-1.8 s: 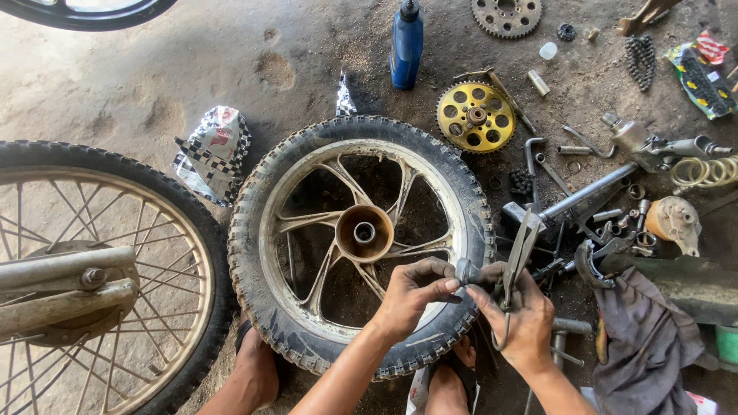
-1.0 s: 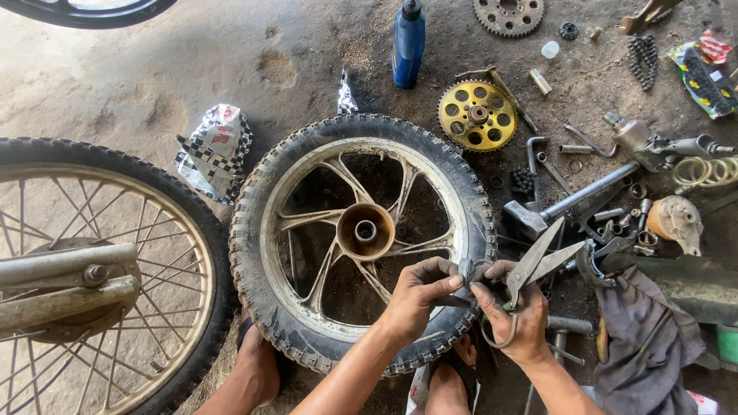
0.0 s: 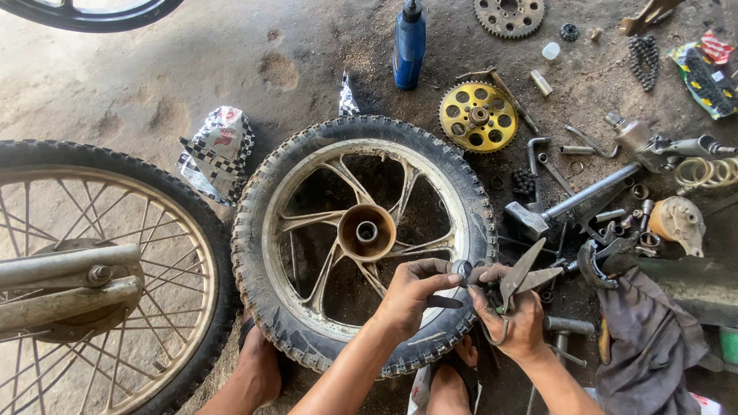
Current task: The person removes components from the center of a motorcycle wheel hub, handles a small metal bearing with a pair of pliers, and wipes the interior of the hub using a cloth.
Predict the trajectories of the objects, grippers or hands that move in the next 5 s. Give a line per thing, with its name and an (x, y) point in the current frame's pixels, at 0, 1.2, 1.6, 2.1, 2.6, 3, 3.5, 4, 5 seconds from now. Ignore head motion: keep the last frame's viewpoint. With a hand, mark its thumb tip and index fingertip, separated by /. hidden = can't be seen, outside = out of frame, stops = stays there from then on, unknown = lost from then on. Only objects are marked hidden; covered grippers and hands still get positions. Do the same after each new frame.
large metal scissors: (513, 286) (518, 261) (495, 302) (476, 284) (481, 286) (481, 283) (504, 294) (510, 285) (571, 268)
small bearing wrapped in a metal strip: (461, 271) (463, 266) (445, 249) (457, 259) (456, 260) (454, 261) (454, 256) (462, 267) (437, 252)
left hand: (461, 279)/(456, 277) (466, 281)/(460, 272) (437, 257)/(438, 256) (445, 261)/(450, 263) (447, 260)/(443, 266) (444, 268)/(448, 266) (447, 263)/(446, 258) (454, 273)/(454, 271) (432, 262)/(432, 256)
right hand: (471, 291)/(484, 281) (476, 275)/(490, 255) (471, 307)/(487, 280) (466, 312)/(492, 266) (471, 310)/(494, 268) (482, 301)/(494, 269) (486, 305)/(490, 265) (475, 289)/(489, 262) (539, 267)/(555, 260)

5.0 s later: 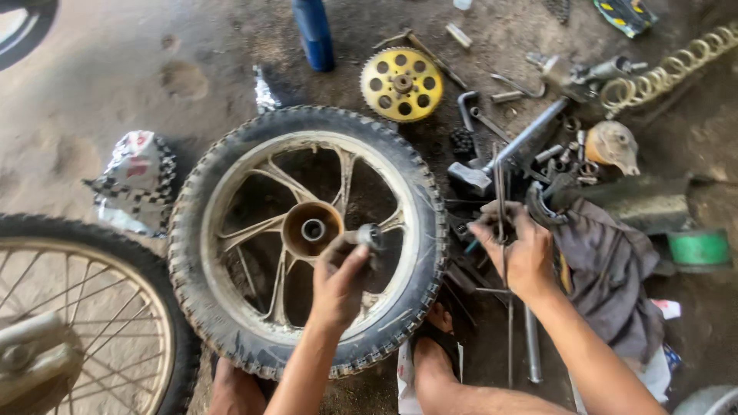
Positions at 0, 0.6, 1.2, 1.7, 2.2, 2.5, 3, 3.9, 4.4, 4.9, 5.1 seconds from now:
large metal scissors: (502, 219) (511, 291) (520, 296) (531, 301) stops
small bearing wrapped in a metal strip: (370, 237) (368, 246) (377, 272) (384, 268) (396, 272) (393, 281) (384, 282) (370, 258) stops
green-handled pliers: (474, 244) (474, 244) (507, 240) (417, 245) (413, 232) (401, 233) (396, 239) (409, 254) (401, 265) stops
left hand: (367, 249)/(368, 243) (367, 267)/(368, 252) (379, 291)/(373, 283) (378, 281)/(381, 277) (390, 276)/(378, 248) (397, 276)/(393, 258) (386, 270)/(387, 265) (375, 254)/(378, 246) stops
right hand: (474, 225)/(487, 215) (483, 239)/(502, 246) (513, 251)/(509, 270) (414, 264)/(398, 269) (404, 264)/(410, 260) (402, 273)/(400, 265) (394, 279)/(398, 271) (423, 272)/(425, 256) (428, 284)/(432, 265) (425, 282)/(446, 281) (428, 283)/(440, 280)

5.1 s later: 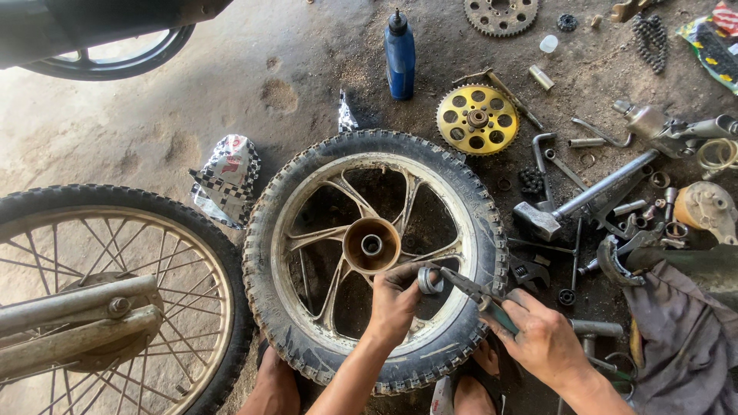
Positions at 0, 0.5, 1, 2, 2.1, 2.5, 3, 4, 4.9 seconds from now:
small bearing wrapped in a metal strip: (430, 279) (431, 278) (433, 282) (440, 293) (448, 299) (462, 298) (467, 301) (477, 294) (469, 289)
green-handled pliers: (480, 297) (482, 301) (480, 302) (486, 281) (482, 273) (501, 268) (491, 277) (527, 271) (510, 263)
left hand: (437, 274)/(439, 270) (440, 271)/(441, 272) (439, 277)/(439, 267) (444, 286)/(439, 276) (449, 291)/(445, 282) (453, 309)/(458, 281) (465, 322)/(461, 290) (467, 305)/(464, 284) (466, 298)/(459, 281)
right hand: (486, 319)/(499, 320) (484, 328)/(485, 312) (484, 328)/(493, 319) (476, 312)/(472, 302) (466, 304)/(464, 297) (472, 296)/(477, 289) (476, 302)/(479, 288) (490, 307)/(499, 279) (486, 299)/(487, 286)

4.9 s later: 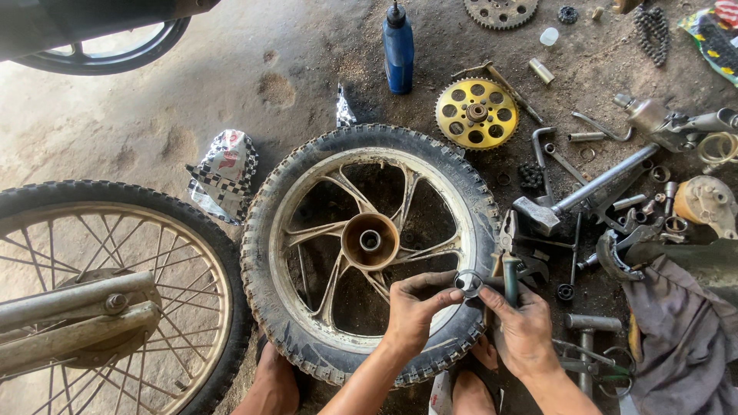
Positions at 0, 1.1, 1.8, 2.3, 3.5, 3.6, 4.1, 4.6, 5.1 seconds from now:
small bearing wrapped in a metal strip: (467, 284) (372, 237) stops
green-handled pliers: (509, 258) (493, 268) (489, 273) (479, 279) (456, 273) (449, 272) (460, 275) (520, 302) (515, 317)
left hand: (463, 293)/(457, 276) (362, 232)/(366, 225) (382, 245)/(365, 227) (378, 244)/(373, 244) (379, 250)/(362, 222) (379, 251)/(361, 222) (380, 247)/(357, 228) (380, 246)/(363, 226) (378, 247)/(365, 227)
right hand: (484, 294)/(485, 280) (473, 296)/(478, 288) (473, 298)/(480, 297) (467, 304)/(473, 305) (448, 304)/(453, 300) (445, 304)/(449, 298) (455, 303)/(464, 301) (511, 326)/(525, 326) (540, 312)/(545, 312)

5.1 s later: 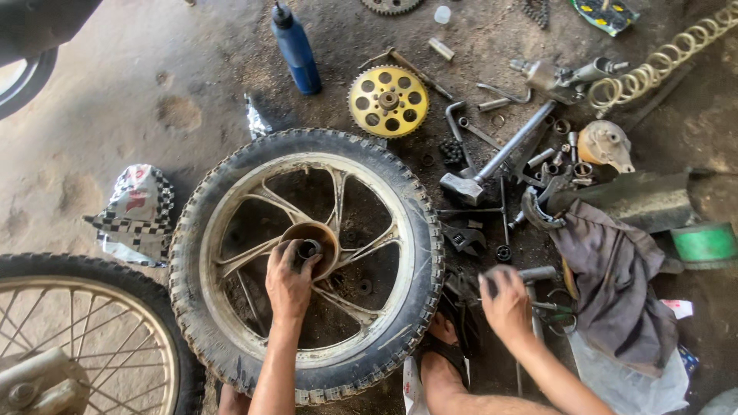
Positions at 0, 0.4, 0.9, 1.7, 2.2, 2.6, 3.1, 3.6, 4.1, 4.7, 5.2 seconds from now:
green grease jar: (703, 243) (703, 243) (703, 243) (703, 243) (703, 243) (732, 247) outside outside (459, 299) (403, 300) (384, 304)
dark green jar lid: (708, 263) (708, 263) (708, 263) hidden hidden hidden hidden (713, 258) (482, 274) (472, 300) (503, 272)
left hand: (316, 256)/(298, 239) (319, 258)/(302, 239) (319, 260)/(299, 237) (320, 265)/(324, 258) (342, 262)/(346, 257) (369, 274)/(373, 268) (361, 280)/(362, 267) (400, 285)/(401, 274) (468, 330)/(421, 258) (385, 266)/(423, 298) (346, 282)/(389, 269)
right hand: (482, 279)/(488, 277) (502, 256)/(503, 251) (469, 256)/(472, 248) unknown

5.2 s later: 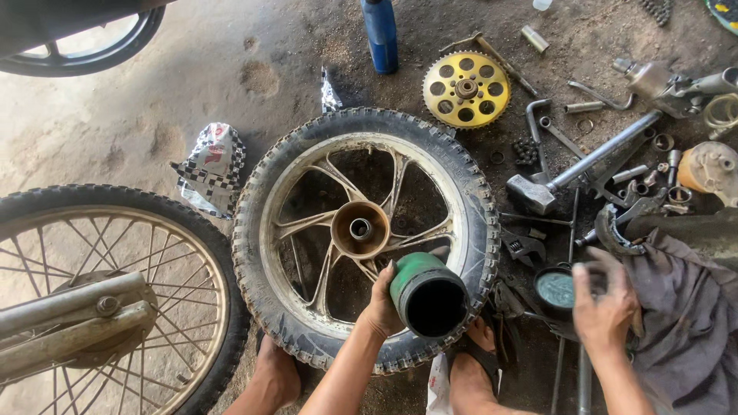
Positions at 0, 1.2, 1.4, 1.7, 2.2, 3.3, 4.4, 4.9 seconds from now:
green grease jar: (429, 294) (411, 273) (413, 269) (422, 272) (433, 275) (469, 284) (475, 288) (454, 260)
dark green jar lid: (558, 288) (554, 292) (554, 292) (554, 292) (563, 287) (631, 278) stops
small dark worn bearing: hidden hidden hidden hidden hidden (560, 277) hidden (555, 325)
left hand: (391, 265)/(436, 261) (369, 260)/(408, 233) (372, 259)/(406, 241) (379, 261)/(414, 250) (391, 263)/(422, 255) (422, 264)/(456, 264) (450, 257)/(454, 246) (412, 244)/(431, 230)
right hand: (581, 267)/(592, 252) (499, 330)/(477, 288) (550, 280)/(570, 257) (553, 264)/(577, 244) (527, 300)/(588, 258) (544, 284)/(572, 255) (511, 335)/(502, 280) (562, 332)/(531, 278)

